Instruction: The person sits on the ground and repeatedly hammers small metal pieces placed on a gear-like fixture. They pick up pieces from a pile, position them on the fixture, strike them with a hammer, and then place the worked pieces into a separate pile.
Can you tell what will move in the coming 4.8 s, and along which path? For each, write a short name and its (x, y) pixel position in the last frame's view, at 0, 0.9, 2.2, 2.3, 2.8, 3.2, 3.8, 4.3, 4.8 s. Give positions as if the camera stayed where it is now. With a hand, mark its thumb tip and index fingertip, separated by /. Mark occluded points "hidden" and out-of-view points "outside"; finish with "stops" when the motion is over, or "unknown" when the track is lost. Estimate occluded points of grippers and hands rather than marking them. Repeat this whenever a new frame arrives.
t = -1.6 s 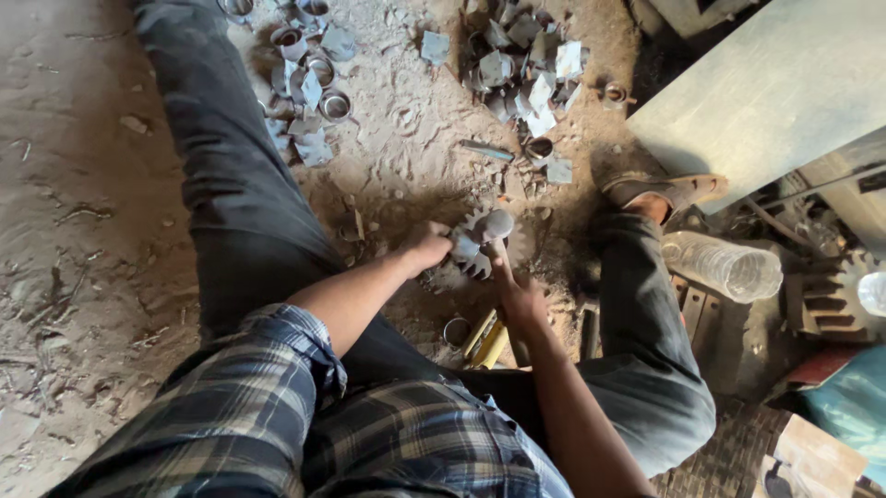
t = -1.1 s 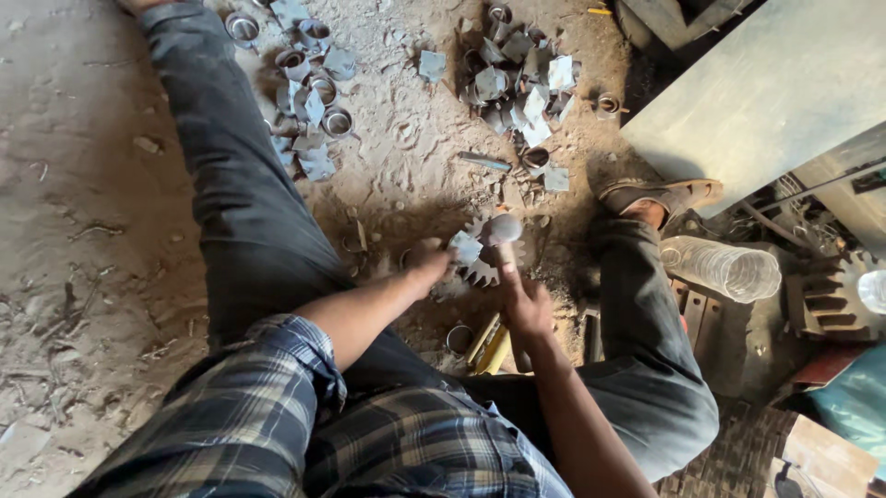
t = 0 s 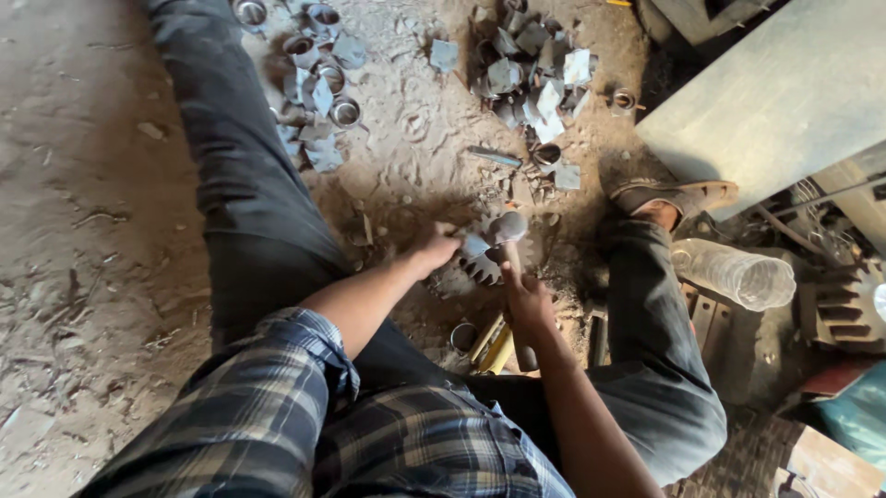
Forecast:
hammer with wooden handle: (511, 249) (510, 250) (536, 245) (518, 250) (534, 247) (507, 247) (519, 246) (528, 249) (503, 243)
left hand: (463, 238)/(463, 236) (463, 237)/(456, 235) (467, 248)/(464, 246) (467, 248)/(463, 250) (462, 246)/(457, 247) (462, 247)/(456, 255) (459, 237)/(460, 239) (463, 248)/(460, 248) (462, 254)/(459, 261)
right hand: (506, 264)/(504, 293) (507, 266)/(504, 296) (525, 256)/(518, 278) (510, 269)/(508, 289) (525, 259)/(517, 290) (499, 266)/(503, 291) (513, 261)/(506, 281) (521, 259)/(510, 282) (504, 261)/(502, 291)

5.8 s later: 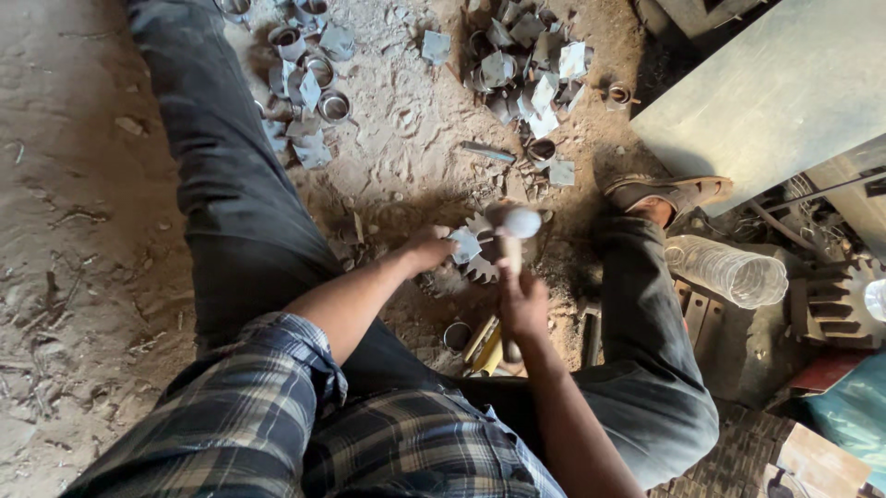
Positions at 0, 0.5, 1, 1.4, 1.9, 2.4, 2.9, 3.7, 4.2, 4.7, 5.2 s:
hammer with wooden handle: (511, 246) (494, 245) (507, 245) (526, 240) (504, 232) (507, 243) (502, 261) (488, 264) stops
metal ring piece with square plate: (462, 246) (462, 243) (464, 245) (464, 244) (463, 245) (450, 239) (437, 204) (581, 127) stops
left hand: (456, 244)/(461, 241) (457, 245)/(458, 247) (460, 246)/(456, 243) (459, 244)/(452, 240) (459, 243)/(455, 238) (450, 239)/(447, 235) (432, 205)/(431, 199) (402, 146)/(402, 142) (316, 127)/(321, 121) (319, 113)/(321, 113) (323, 114)/(321, 113)
right hand: (503, 263)/(499, 290) (496, 266)/(493, 291) (504, 262)/(498, 283) (521, 259)/(511, 283) (500, 252)/(501, 273) (505, 261)/(501, 288) (494, 280)/(497, 296) (478, 285)/(482, 306) (480, 284)/(485, 300) (480, 285)/(488, 302) (486, 286)/(493, 300)

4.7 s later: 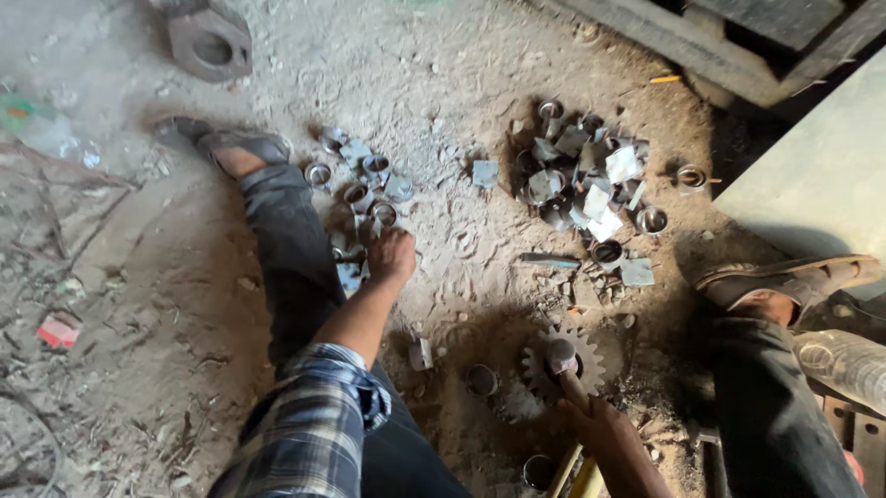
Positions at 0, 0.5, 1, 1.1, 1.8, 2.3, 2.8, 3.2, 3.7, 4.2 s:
hammer with wooden handle: (570, 380) (574, 379) (574, 375) (572, 373) (595, 356) (613, 367) (649, 375) (589, 378) (586, 375) (580, 377)
metal ring piece with square plate: (400, 238) (399, 235) (436, 225) (444, 234) (515, 304) (533, 356) (538, 350) (541, 355) stops
left hand: (399, 243)/(402, 241) (403, 243)/(402, 241) (421, 218)/(427, 216) (425, 225)/(437, 221) (513, 308)/(512, 298) (530, 354)/(526, 356) (534, 347)/(532, 347) (537, 351)/(532, 363) stops
right hand: (563, 403)/(577, 421) (570, 405)/(583, 419) (567, 398)/(580, 416) (565, 396)/(579, 416) (588, 388)/(593, 394) (596, 391)/(603, 398) (632, 389)/(624, 403) (585, 396)/(594, 415) (585, 395)/(601, 414) (577, 395)/(588, 412)

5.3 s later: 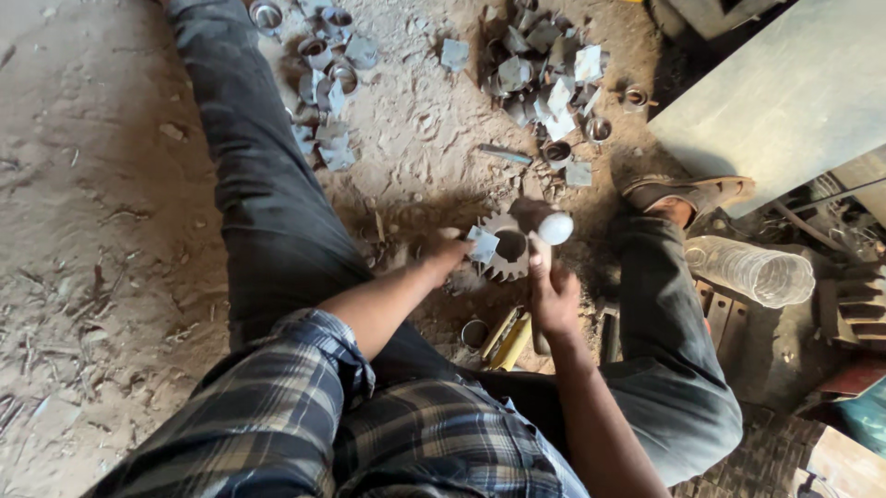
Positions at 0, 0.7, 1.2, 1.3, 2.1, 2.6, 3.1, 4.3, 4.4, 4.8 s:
hammer with wooden handle: (541, 249) (529, 246) (526, 244) (536, 243) (545, 249) (545, 247) (507, 252) (520, 248) (517, 256) (542, 243)
left hand: (475, 242)/(475, 243) (480, 236)/(470, 237) (479, 250)/(472, 245) (476, 248)/(473, 247) (479, 250)/(472, 243) (478, 245)/(470, 238) (474, 243)/(475, 239) (473, 242)/(467, 222) (474, 239)/(470, 228) (473, 241)/(468, 240)
right hand: (533, 257)/(525, 274) (525, 257)/(517, 272) (522, 255)/(519, 283) (533, 256)/(527, 282) (538, 257)/(528, 262) (542, 259)/(527, 269) (504, 264)/(507, 283) (511, 266)/(515, 290) (510, 270)/(511, 299) (540, 259)/(533, 285)

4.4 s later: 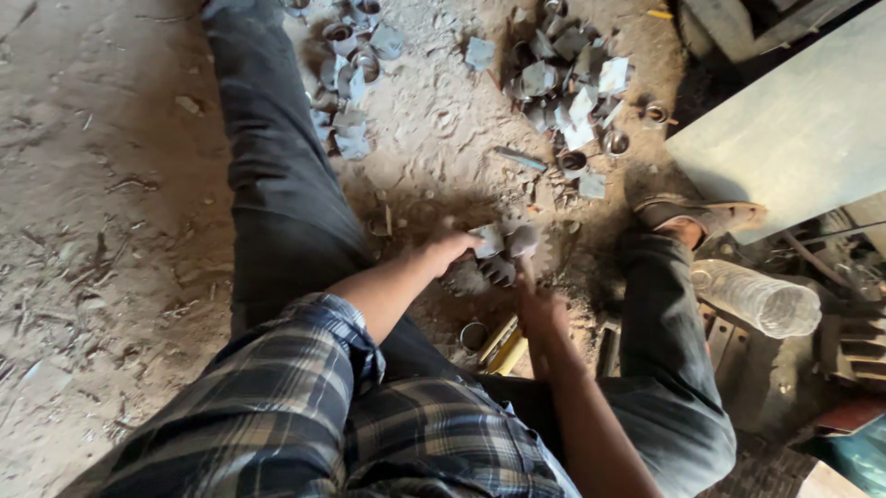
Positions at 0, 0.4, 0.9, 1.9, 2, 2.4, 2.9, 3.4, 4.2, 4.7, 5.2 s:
hammer with wooden handle: (526, 263) (553, 251) (568, 249) (520, 255) (519, 253) (544, 249) (523, 258) (511, 260) (503, 274) (510, 265) (517, 258)
metal ring piece with square plate: (486, 241) (484, 244) (489, 246) (488, 251) (487, 249) (485, 248) (469, 235) (503, 188) (597, 143) stops
metal ring piece with square plate: (349, 126) (349, 126) (349, 126) (349, 126) (349, 126) (349, 126) (349, 126) (349, 126) (332, 119) (321, 115) (341, 122)
left hand: (482, 243)/(479, 231) (481, 244)/(476, 242) (483, 243)/(459, 221) (476, 251)/(476, 251) (475, 257)/(475, 262) (479, 253)/(475, 246) (464, 241)/(465, 239) (486, 195)/(486, 186) (386, 165)/(392, 152) (342, 127)/(307, 100) (345, 128)/(324, 123)
right hand: (518, 277)/(517, 305) (550, 267)/(540, 293) (559, 263)/(544, 290) (513, 270)/(519, 293) (513, 268)/(518, 293) (537, 263)/(528, 284) (522, 276)/(520, 300) (504, 281)/(509, 292) (493, 290)/(496, 304) (501, 280)/(500, 299) (510, 271)/(507, 293)

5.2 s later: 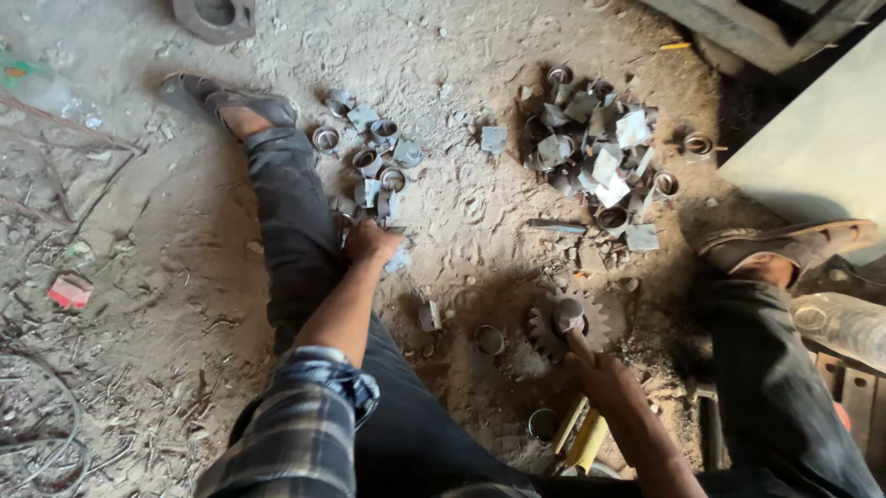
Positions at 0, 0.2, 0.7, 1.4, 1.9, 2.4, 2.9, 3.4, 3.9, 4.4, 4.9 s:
hammer with wooden handle: (577, 340) (576, 337) (618, 329) (595, 332) (606, 346) (595, 341) (586, 347) (586, 338) (589, 331) (585, 333) (591, 326)
metal ring piece with square plate: (389, 239) (419, 218) (533, 310) (540, 313) (547, 313) (545, 312) (547, 311) (544, 308) (545, 320) (546, 330) (546, 312)
left hand: (397, 238)/(380, 237) (430, 227)/(412, 225) (535, 321)/(533, 285) (530, 314)/(528, 311) (538, 314)/(524, 308) (539, 315)/(530, 315) (539, 316)/(530, 316) (540, 314)/(531, 318) (540, 321)/(536, 318) (534, 324)/(529, 322) (543, 318)/(540, 328)
right hand: (571, 356)/(575, 378) (573, 346)/(571, 369) (611, 342)/(605, 365) (586, 351)/(584, 367) (590, 350)/(589, 345) (583, 355)/(586, 368) (586, 359)/(597, 374) (584, 352)/(600, 374) (583, 344)/(595, 363) (582, 348)/(593, 367) (592, 344)/(593, 362)

